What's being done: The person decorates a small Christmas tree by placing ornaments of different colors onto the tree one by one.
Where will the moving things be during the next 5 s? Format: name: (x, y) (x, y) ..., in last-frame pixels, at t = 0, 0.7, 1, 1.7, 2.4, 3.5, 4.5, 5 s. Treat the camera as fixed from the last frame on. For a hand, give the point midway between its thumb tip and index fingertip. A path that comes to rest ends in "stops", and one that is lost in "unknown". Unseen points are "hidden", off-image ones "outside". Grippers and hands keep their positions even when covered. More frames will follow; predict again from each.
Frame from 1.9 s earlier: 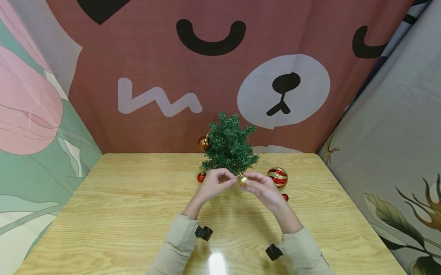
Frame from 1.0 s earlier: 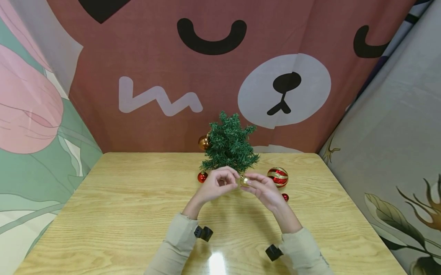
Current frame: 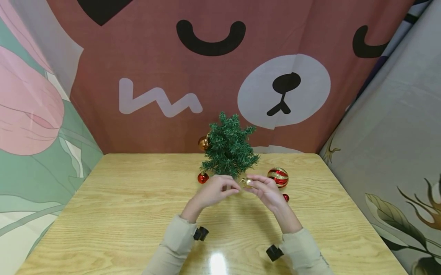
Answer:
small gold ornament: (247, 183) (246, 182) (244, 179) (241, 185) (236, 188) (233, 187) stops
left hand: (242, 192) (234, 174) (233, 172) (233, 172) (234, 172) (235, 171) (234, 161) (233, 148)
right hand: (251, 180) (248, 180) (246, 177) (243, 183) (239, 186) (239, 185) (252, 193) (256, 194)

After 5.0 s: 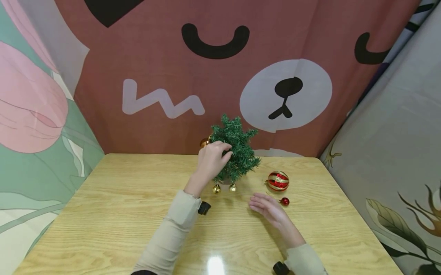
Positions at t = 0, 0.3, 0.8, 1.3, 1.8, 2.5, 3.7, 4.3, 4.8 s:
small red ball ornament: (285, 202) (285, 202) (285, 202) (285, 202) (285, 202) (285, 202) (285, 201) (282, 200) (277, 192)
left hand: (234, 150) (235, 143) (234, 135) (235, 136) stops
right hand: (256, 197) (262, 196) (273, 195) (285, 194) (292, 194) (291, 200) (286, 202) (283, 199) (278, 192)

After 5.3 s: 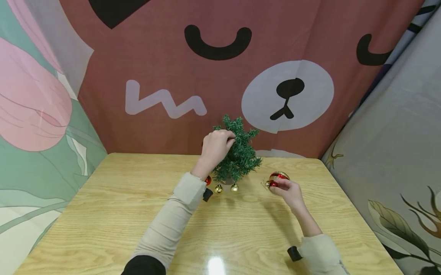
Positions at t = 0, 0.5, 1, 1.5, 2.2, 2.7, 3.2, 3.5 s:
small red ball ornament: (273, 184) (270, 179) (267, 174) (262, 168) (254, 161) (250, 156) (248, 150) (247, 148)
right hand: (275, 184) (271, 179) (268, 174) (263, 167) (255, 160) (251, 155) (250, 149) (249, 147)

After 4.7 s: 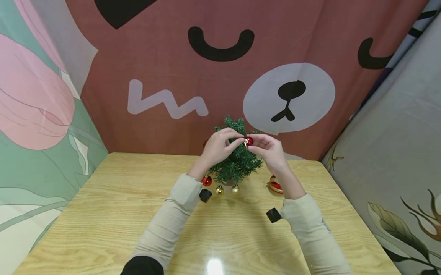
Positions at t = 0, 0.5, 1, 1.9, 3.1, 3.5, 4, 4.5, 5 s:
small red ball ornament: (249, 141) (249, 141) (252, 142) (253, 143) (249, 150) (239, 160) (235, 159) (234, 158) (232, 157)
left hand: (246, 139) (244, 143) (239, 138) (238, 140) stops
right hand: (250, 141) (251, 141) (254, 141) (255, 143) (250, 149) (241, 160) (236, 159) (236, 158) (241, 158)

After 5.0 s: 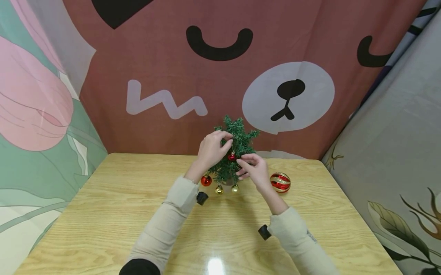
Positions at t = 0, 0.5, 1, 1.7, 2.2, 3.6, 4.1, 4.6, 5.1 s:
left hand: (234, 139) (233, 143) (231, 148) (231, 157) (232, 162) stops
right hand: (241, 158) (256, 161) (271, 167) (282, 174) (288, 176) stops

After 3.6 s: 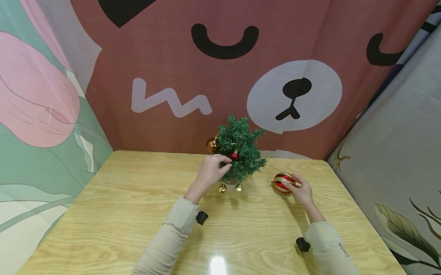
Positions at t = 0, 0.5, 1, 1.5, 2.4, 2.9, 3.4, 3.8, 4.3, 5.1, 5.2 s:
large red and gold striped ball ornament: (283, 183) (284, 183) (283, 183) (284, 183) (280, 182) (278, 183) (274, 182) (270, 180) (266, 178) (260, 173) (259, 173)
right hand: (291, 179) (291, 179) (290, 179) (292, 179) (289, 178) (288, 181) (284, 180) (281, 179) (278, 176) (271, 171) (271, 172)

